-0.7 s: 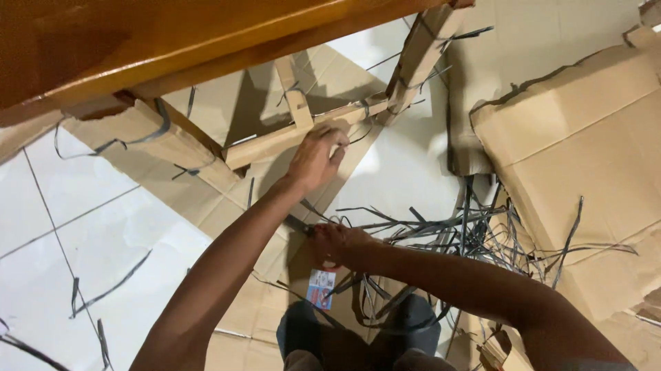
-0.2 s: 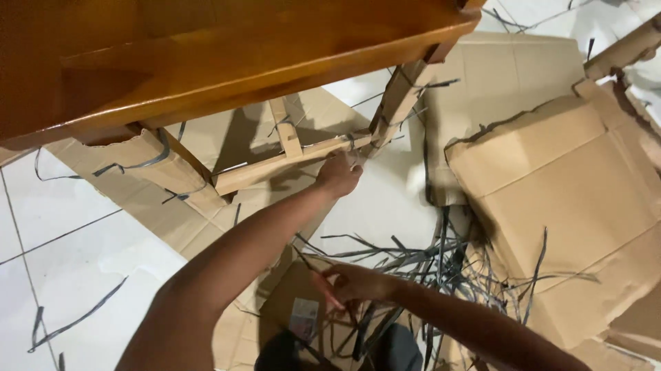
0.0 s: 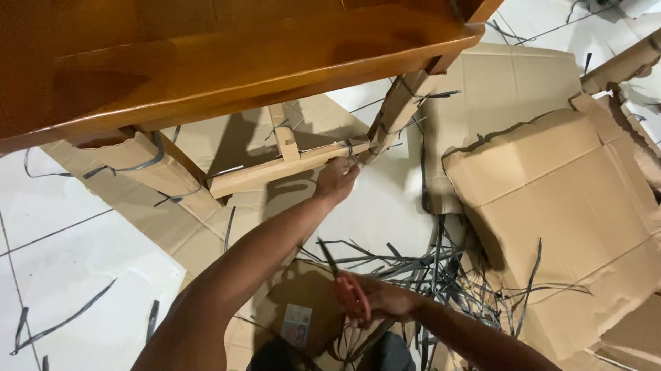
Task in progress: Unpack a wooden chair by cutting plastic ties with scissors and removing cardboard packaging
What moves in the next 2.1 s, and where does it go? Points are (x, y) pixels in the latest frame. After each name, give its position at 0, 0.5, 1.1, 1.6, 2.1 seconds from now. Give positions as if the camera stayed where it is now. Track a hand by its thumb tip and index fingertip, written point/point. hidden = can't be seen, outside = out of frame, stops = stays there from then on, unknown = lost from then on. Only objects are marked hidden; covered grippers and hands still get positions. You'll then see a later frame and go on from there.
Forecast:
red-handled scissors: (345, 285) (380, 218) (375, 197) (374, 193) (365, 221)
black plastic tie: (351, 157) (341, 159) (339, 156) (338, 155) (326, 208)
left hand: (358, 166)/(352, 167) (339, 168)/(341, 167) (338, 166)/(341, 164) (338, 167)/(343, 165) (334, 189)/(338, 186)
right hand: (352, 307)/(336, 285) (375, 224)/(369, 210) (374, 202)/(366, 194) (373, 197)/(367, 189) (369, 234)/(362, 219)

